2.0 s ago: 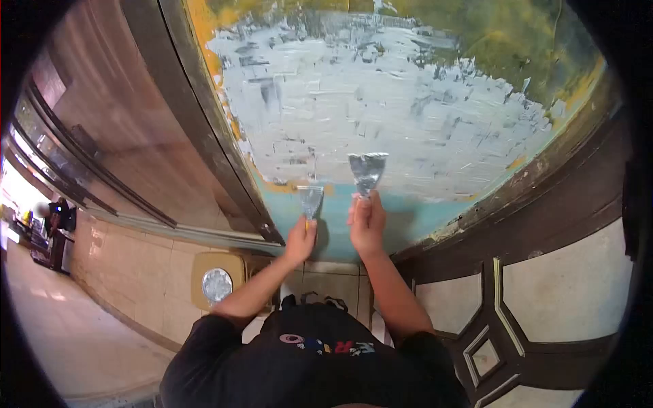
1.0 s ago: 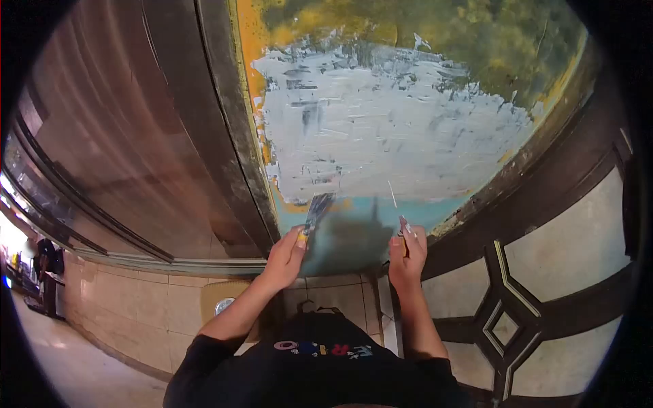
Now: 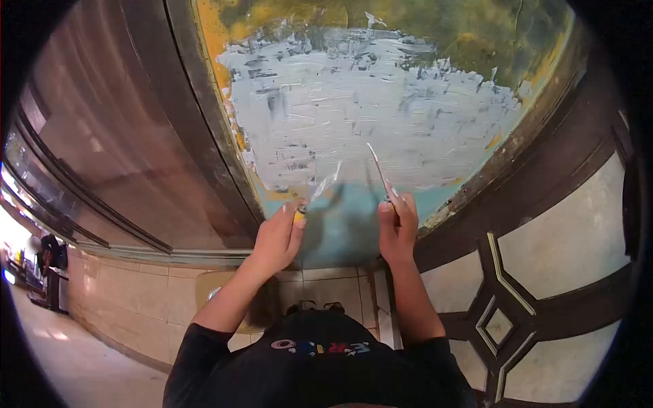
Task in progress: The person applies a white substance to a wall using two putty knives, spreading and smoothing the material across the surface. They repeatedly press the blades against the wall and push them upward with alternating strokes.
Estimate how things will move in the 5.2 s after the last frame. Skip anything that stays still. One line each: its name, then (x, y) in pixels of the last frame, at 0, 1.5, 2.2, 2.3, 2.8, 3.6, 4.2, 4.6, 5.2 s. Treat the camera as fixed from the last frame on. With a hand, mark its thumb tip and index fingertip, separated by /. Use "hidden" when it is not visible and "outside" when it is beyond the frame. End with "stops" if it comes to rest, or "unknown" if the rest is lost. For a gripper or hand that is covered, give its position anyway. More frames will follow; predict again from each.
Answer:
putty knife with yellow handle: (314, 197) (321, 225) (285, 256) (284, 255) (275, 245) (274, 231) (262, 172) (262, 165) (290, 173)
putty knife with yellow handle: (385, 182) (364, 196) (310, 193) (310, 194) (325, 170) (335, 172) (354, 192) (355, 142) (374, 182)
left hand: (302, 222)/(301, 201) (308, 245)/(308, 230) (275, 271)/(273, 260) (274, 269)/(272, 259) (266, 260)/(264, 250) (267, 248)/(262, 238) (266, 196)/(259, 183) (269, 190)/(261, 181) (295, 197)/(288, 192)
right hand: (381, 205)/(386, 186) (374, 215)/(372, 199) (313, 210)/(310, 206) (312, 211)/(311, 205) (345, 183)/(344, 175) (359, 185)/(362, 176) (356, 210)/(348, 210) (357, 168)/(351, 167) (374, 200)/(371, 202)

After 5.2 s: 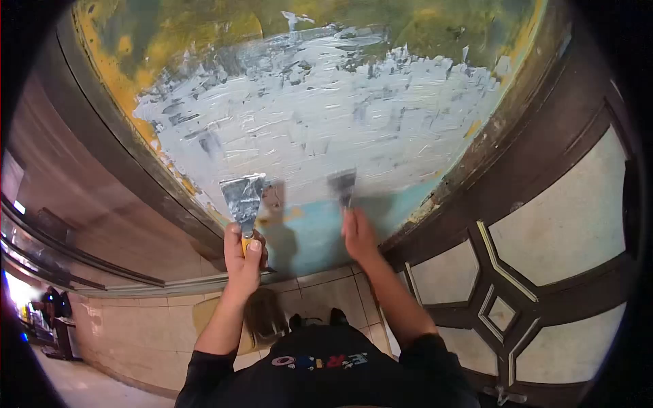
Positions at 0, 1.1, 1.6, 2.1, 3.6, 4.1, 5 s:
putty knife with yellow handle: (246, 212) (291, 197) (317, 201) (303, 196) (277, 218) (268, 224) (322, 221)
putty knife with yellow handle: (345, 194) (410, 167) (425, 157) (458, 134) (457, 156) (446, 187) (447, 153)
left hand: (255, 239)/(248, 232) (302, 222)/(295, 212) (327, 226)/(318, 217) (315, 222)/(307, 214) (290, 241)/(281, 235) (279, 248)/(270, 242) (327, 240)/(322, 235)
right hand: (347, 214)/(345, 215) (410, 186)/(405, 187) (429, 175)/(422, 178) (462, 155)/(450, 165) (460, 175)/(446, 176) (447, 203)/(443, 194) (441, 177)/(449, 160)

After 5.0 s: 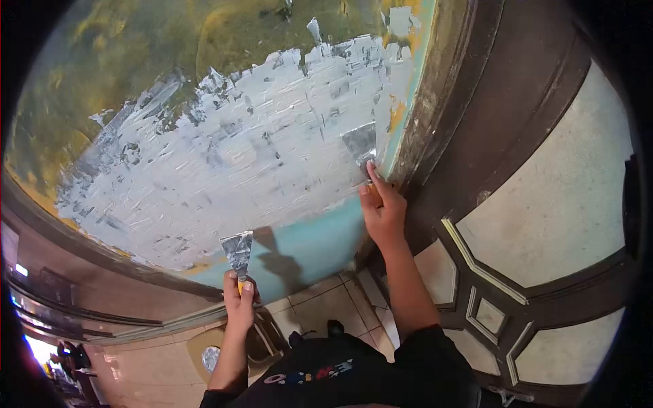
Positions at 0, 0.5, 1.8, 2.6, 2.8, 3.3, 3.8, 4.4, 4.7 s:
putty knife with yellow handle: (240, 262) (242, 259) (243, 265) (243, 278) (248, 279) (231, 291) (204, 287) (183, 301) (161, 292)
putty knife with yellow handle: (365, 156) (368, 176) (362, 178) (362, 222) (353, 190) (359, 191) (277, 286) (190, 297) (198, 290)
left hand: (248, 282)/(243, 276) (251, 280)/(244, 272) (251, 284)/(245, 278) (252, 296)/(247, 291) (256, 299)/(251, 293) (242, 311)/(236, 304) (209, 308)/(209, 300) (190, 324)/(184, 314) (163, 311)/(156, 300)
right hand: (364, 188)/(370, 164) (365, 200)/(370, 176) (361, 202)/(363, 181) (357, 237)/(361, 221) (354, 215)/(356, 196) (356, 215)/(359, 195) (289, 304)/(281, 287) (213, 319)/(195, 305) (216, 307)/(202, 294)

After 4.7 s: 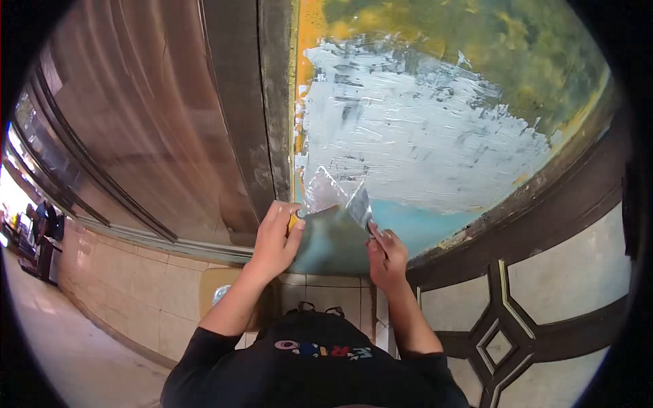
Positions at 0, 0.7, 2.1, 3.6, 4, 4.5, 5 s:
putty knife with yellow handle: (314, 201) (305, 213) (335, 170) (289, 208) (297, 219) (301, 224) (299, 229)
putty knife with yellow handle: (365, 217) (367, 215) (351, 160) (352, 210) (352, 220) (364, 215) (369, 221)
left hand: (301, 222)/(298, 207) (300, 236)/(296, 223) (295, 183)/(327, 164) (272, 227)/(280, 204) (285, 238)/(289, 216) (289, 244)/(291, 222) (285, 249)/(289, 228)
right hand: (374, 240)/(371, 223) (366, 240)/(372, 223) (343, 191)/(350, 176) (344, 229)/(352, 211) (343, 236)/(352, 219) (351, 234)/(362, 218) (358, 235)/(370, 222)

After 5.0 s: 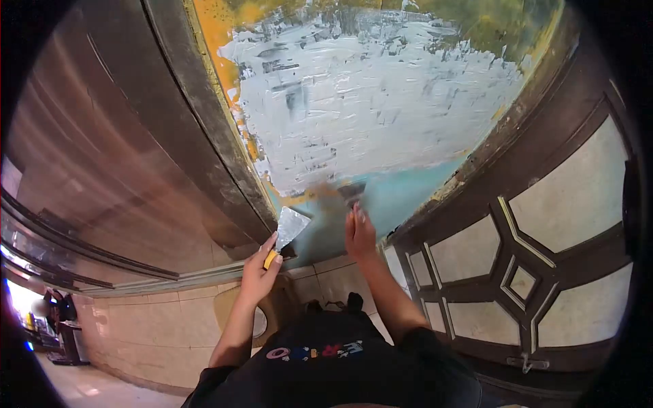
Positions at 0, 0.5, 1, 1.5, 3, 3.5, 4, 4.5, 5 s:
putty knife with yellow handle: (286, 234) (293, 233) (300, 229) (325, 225) (351, 221) (336, 224) (313, 228) (304, 231) (315, 226)
putty knife with yellow handle: (354, 201) (372, 193) (381, 193) (395, 189) (387, 200) (386, 199) (369, 200) (389, 169) (404, 175)
left hand: (279, 258)/(275, 235) (287, 256)/(283, 234) (295, 252)/(289, 231) (318, 249)/(309, 224) (359, 239)/(355, 235) (341, 244)/(338, 240) (319, 249)/(316, 244) (307, 252)/(303, 245) (318, 245)/(315, 242)
right hand: (347, 218)/(355, 202) (363, 214)/(372, 197) (373, 212)/(382, 197) (387, 208)/(396, 193) (390, 225)/(389, 207) (386, 227)/(386, 209) (369, 229)/(373, 209) (385, 206)/(391, 184) (401, 208)/(406, 187)

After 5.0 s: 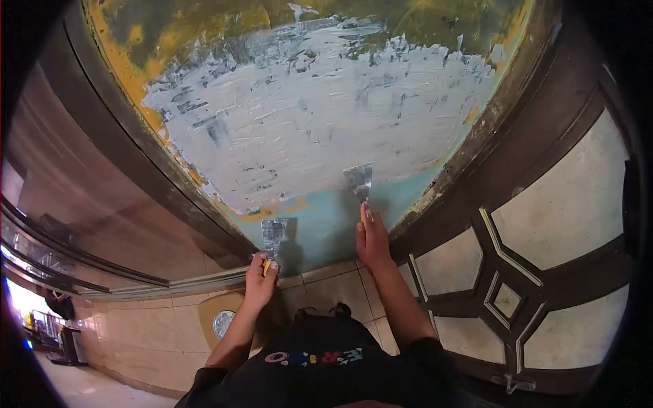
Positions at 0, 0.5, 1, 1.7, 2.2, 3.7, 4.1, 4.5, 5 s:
putty knife with yellow handle: (271, 243) (297, 238) (295, 247) (263, 254) (247, 261) (237, 264) (231, 266) (236, 263) (248, 271)
putty knife with yellow handle: (362, 191) (367, 193) (346, 213) (324, 206) (307, 224) (279, 226) (282, 239) (286, 245) (289, 196)
left hand: (273, 261)/(271, 257) (298, 258)/(296, 253) (301, 266)/(298, 262) (268, 271)/(267, 267) (249, 280)/(249, 274) (238, 281)/(238, 276) (234, 282)/(234, 276) (237, 281)/(238, 275) (252, 290)/(250, 285)
right hand: (360, 225)/(364, 203) (364, 224)/(366, 204) (351, 241)/(351, 223) (324, 239)/(327, 221) (306, 247)/(308, 230) (277, 246)/(276, 228) (282, 258)/(282, 243) (290, 265)/(290, 249) (300, 224)/(299, 207)

